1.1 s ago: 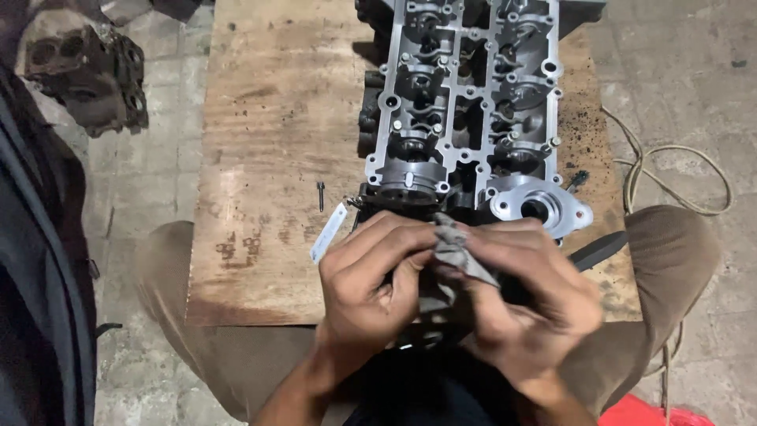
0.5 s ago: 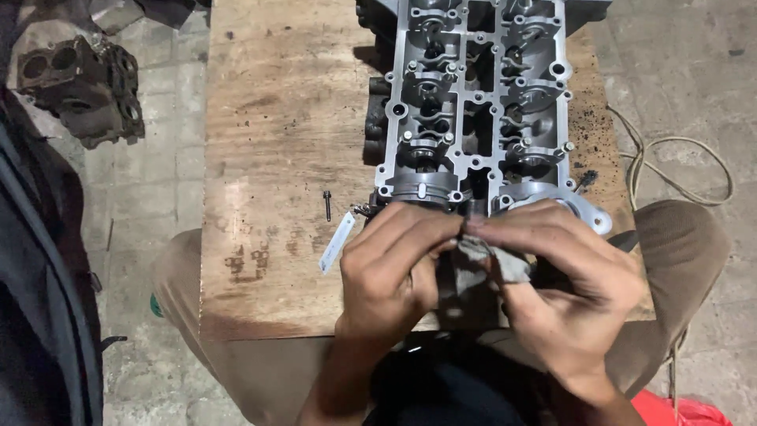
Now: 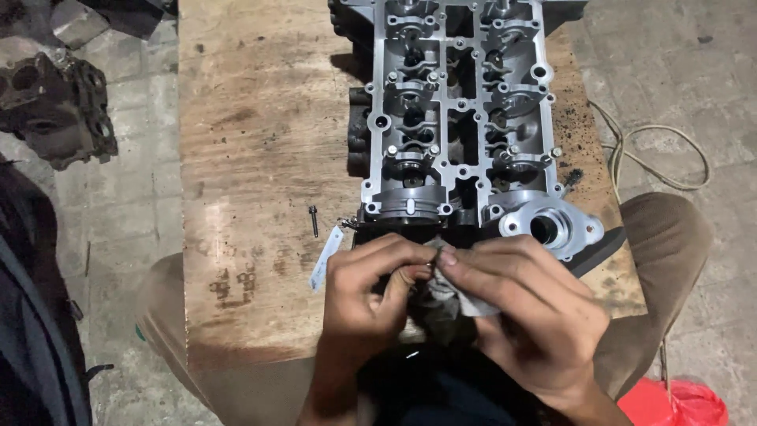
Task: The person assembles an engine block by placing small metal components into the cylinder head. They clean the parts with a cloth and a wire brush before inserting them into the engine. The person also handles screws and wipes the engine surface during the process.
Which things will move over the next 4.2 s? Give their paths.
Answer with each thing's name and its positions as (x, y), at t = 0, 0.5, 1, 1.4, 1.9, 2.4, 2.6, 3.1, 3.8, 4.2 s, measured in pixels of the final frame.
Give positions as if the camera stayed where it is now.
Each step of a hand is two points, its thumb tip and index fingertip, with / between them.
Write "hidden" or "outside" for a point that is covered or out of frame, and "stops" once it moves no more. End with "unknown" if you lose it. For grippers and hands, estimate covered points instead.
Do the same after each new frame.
grey cloth rag: (452, 293) (464, 299) (464, 317) (467, 301) (448, 254) (448, 265) (436, 269) stops
silver hex bolt: hidden hidden (434, 269) (420, 278) (411, 246) (403, 214) (431, 234) (445, 85) (520, 60) (523, 68)
silver hex bolt: hidden hidden (444, 271) (432, 279) (426, 247) (420, 215) (455, 241) (620, 56) (584, 59) (583, 62)
left hand: (421, 270)/(439, 262) (450, 253)/(448, 250) (440, 262)/(444, 263) (428, 253)/(428, 262) (436, 255)/(439, 248) (409, 229)/(413, 216) (433, 248)/(434, 232) (446, 125)/(438, 104) (500, 75)/(510, 56) (500, 81)/(512, 59)
right hand: (449, 315)/(448, 262) (464, 303)/(473, 261) (455, 305)/(462, 259) (485, 287)/(492, 258) (464, 289)/(458, 257) (467, 319)/(455, 243) (465, 299)/(484, 227) (607, 73)/(661, 34) (564, 74)/(582, 55) (562, 73)/(575, 54)

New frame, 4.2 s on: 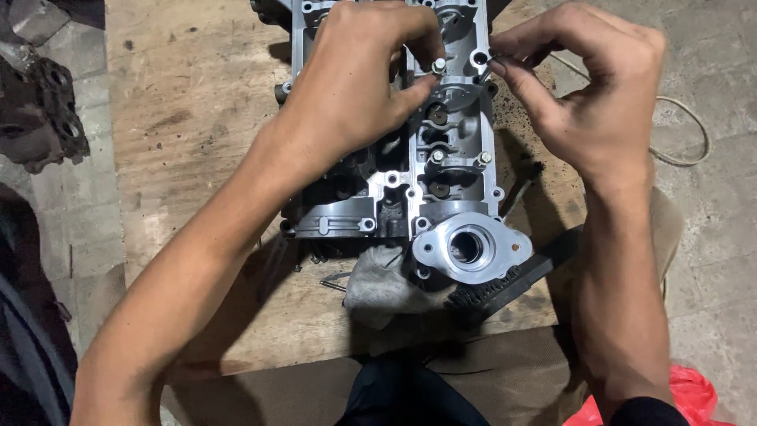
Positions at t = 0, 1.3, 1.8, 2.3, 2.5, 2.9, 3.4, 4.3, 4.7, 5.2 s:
grey cloth rag: (386, 286) (386, 286) (386, 286) (386, 286) (386, 286) (386, 286) (386, 286) (386, 286) (394, 317) (376, 345)
silver hex bolt: (439, 67) (406, 85) (406, 85) (406, 85) (406, 85) (406, 85) (406, 85) hidden hidden hidden
silver hex bolt: (491, 64) (454, 84) (454, 84) (454, 84) (454, 84) (454, 84) (454, 84) hidden hidden hidden
small bunch of bolts: hidden hidden hidden hidden hidden (293, 257) (329, 298) (344, 317) (348, 335) (352, 337)
left hand: (425, 78)/(432, 55) (272, 161)/(252, 122) (294, 254)/(289, 228) (299, 259)/(291, 233) (297, 258)/(292, 237) (279, 254)/(278, 233) (318, 287)/(323, 272) (349, 340)/(340, 326) (334, 328)/(342, 327) (344, 336)/(362, 326)

